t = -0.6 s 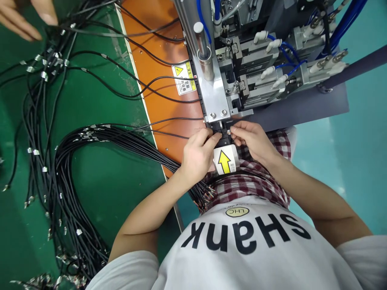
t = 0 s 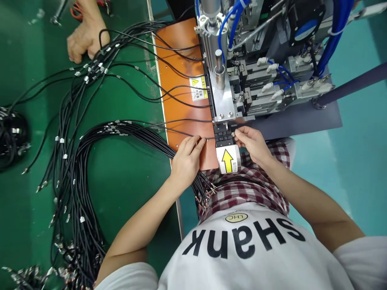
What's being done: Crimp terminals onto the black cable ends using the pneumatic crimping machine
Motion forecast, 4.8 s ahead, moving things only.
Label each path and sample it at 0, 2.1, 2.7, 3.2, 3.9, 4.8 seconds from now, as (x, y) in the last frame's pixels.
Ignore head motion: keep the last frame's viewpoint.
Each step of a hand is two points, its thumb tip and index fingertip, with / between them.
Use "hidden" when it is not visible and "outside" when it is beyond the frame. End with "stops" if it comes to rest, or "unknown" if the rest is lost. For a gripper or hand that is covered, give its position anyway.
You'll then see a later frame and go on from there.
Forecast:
black cable with white label: (178, 132) (188, 98) stops
black cable with white label: hidden (129, 128) (132, 151) (153, 154) (167, 145) (168, 143)
left hand: (199, 152)/(207, 140) (152, 153)/(158, 151) (181, 154)/(185, 151) (226, 156)/(231, 152) (228, 151)/(232, 147) (233, 153)/(233, 143)

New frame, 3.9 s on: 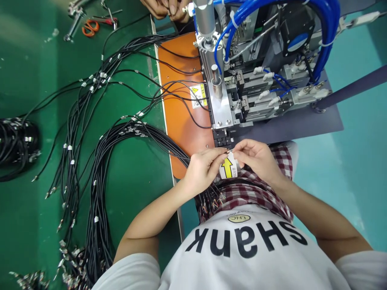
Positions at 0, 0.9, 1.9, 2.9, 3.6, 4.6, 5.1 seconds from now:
black cable with white label: (166, 153) (168, 151) (168, 152) (168, 154) (168, 155) (170, 155) (173, 144)
right hand: (232, 155)/(234, 154) (230, 157)/(232, 157) (231, 155)/(231, 158) (233, 154)/(229, 150) (234, 152)/(234, 155) (232, 152)/(233, 155) (236, 146)/(239, 150)

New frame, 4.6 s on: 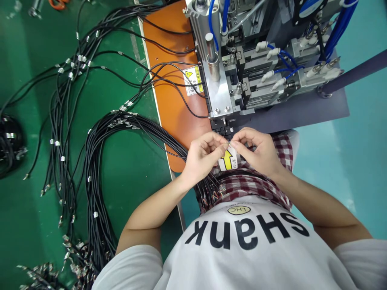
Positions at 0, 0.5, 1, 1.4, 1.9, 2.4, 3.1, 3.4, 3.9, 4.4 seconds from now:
black cable with white label: (162, 148) (165, 136) (174, 125) stops
left hand: (231, 148)/(228, 147) (223, 144)/(223, 140) (217, 133)/(226, 129) stops
right hand: (232, 143)/(234, 146) (236, 137)/(239, 140) (233, 126)/(236, 129) (233, 124)/(236, 128) (234, 124)/(237, 128) (235, 125)/(237, 128) (235, 124)/(236, 126) (233, 124)/(235, 127) (234, 124)/(236, 128) (232, 125)/(232, 125)

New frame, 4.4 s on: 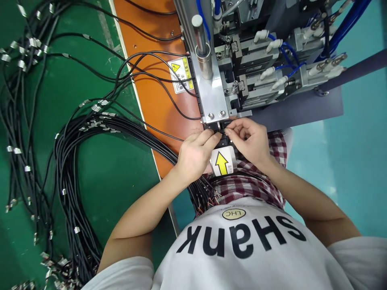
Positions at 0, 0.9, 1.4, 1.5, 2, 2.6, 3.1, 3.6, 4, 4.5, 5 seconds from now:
black cable with white label: (160, 132) (163, 133) (161, 132) (161, 132) (163, 132) (161, 128) (161, 127) (160, 129) (143, 106) (118, 61) (158, 91)
left hand: (214, 142)/(221, 136) (213, 143)/(222, 135) (214, 143)/(221, 136) (213, 143)/(221, 136) (213, 143)/(222, 135) (214, 144)/(220, 135) (210, 142)/(218, 137) (198, 156)/(207, 142) (194, 142)/(198, 126) (130, 83)/(136, 85) (151, 181)/(157, 179)
right hand: (228, 131)/(228, 131) (232, 131)/(235, 134) (233, 136)/(232, 137) (233, 134)/(233, 136) (233, 137)/(233, 139) (236, 136)/(232, 130) (228, 128)/(231, 135) (240, 126)/(234, 134) (246, 137)/(243, 138) (260, 144)/(256, 144) (259, 149)/(257, 149)

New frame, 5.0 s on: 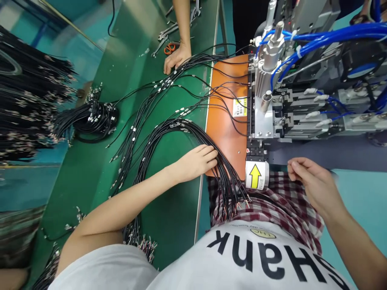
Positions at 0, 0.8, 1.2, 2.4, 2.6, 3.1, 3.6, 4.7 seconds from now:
black cable with white label: (209, 153) (206, 141) (214, 142) (209, 149) (209, 150) (209, 150) (209, 149) (208, 153)
left hand: (209, 163)/(211, 163) (234, 162)/(236, 160) (264, 165)/(268, 164) (268, 160)/(266, 160) (265, 155)/(261, 158) (265, 159)/(262, 159) stops
right hand: (294, 164)/(291, 166) (258, 177)/(258, 162) (269, 168)/(267, 164) (264, 165)/(265, 168) (263, 164)/(264, 167) (264, 163)/(264, 165) (264, 164)/(264, 166) (267, 162)/(267, 164)

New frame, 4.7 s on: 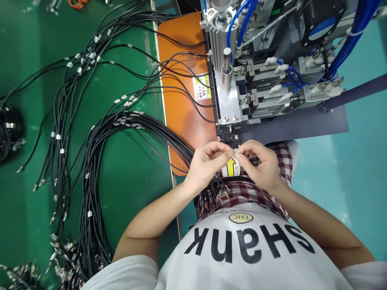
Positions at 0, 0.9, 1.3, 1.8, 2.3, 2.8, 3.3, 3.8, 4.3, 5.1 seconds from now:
black cable with white label: (162, 158) (164, 159) (164, 156) (165, 158) (166, 160) (166, 159) (166, 159) (167, 158) (175, 146) (177, 139)
left hand: (236, 154)/(232, 153) (240, 158)/(235, 155) (239, 162)/(235, 158) (241, 167)/(236, 162) (237, 158)/(232, 155) (237, 157)/(232, 156) (237, 156)/(232, 156) (239, 158)/(233, 156) (229, 145)/(232, 141) (223, 139)/(232, 136)
right hand: (239, 153)/(239, 156) (237, 156)/(238, 154) (238, 158)/(238, 161) (240, 156)/(241, 158) (237, 157)/(238, 158) (237, 157)/(238, 157) (238, 155)/(237, 155) (239, 152)/(240, 155) (243, 137)/(245, 142) (239, 132)/(241, 137)

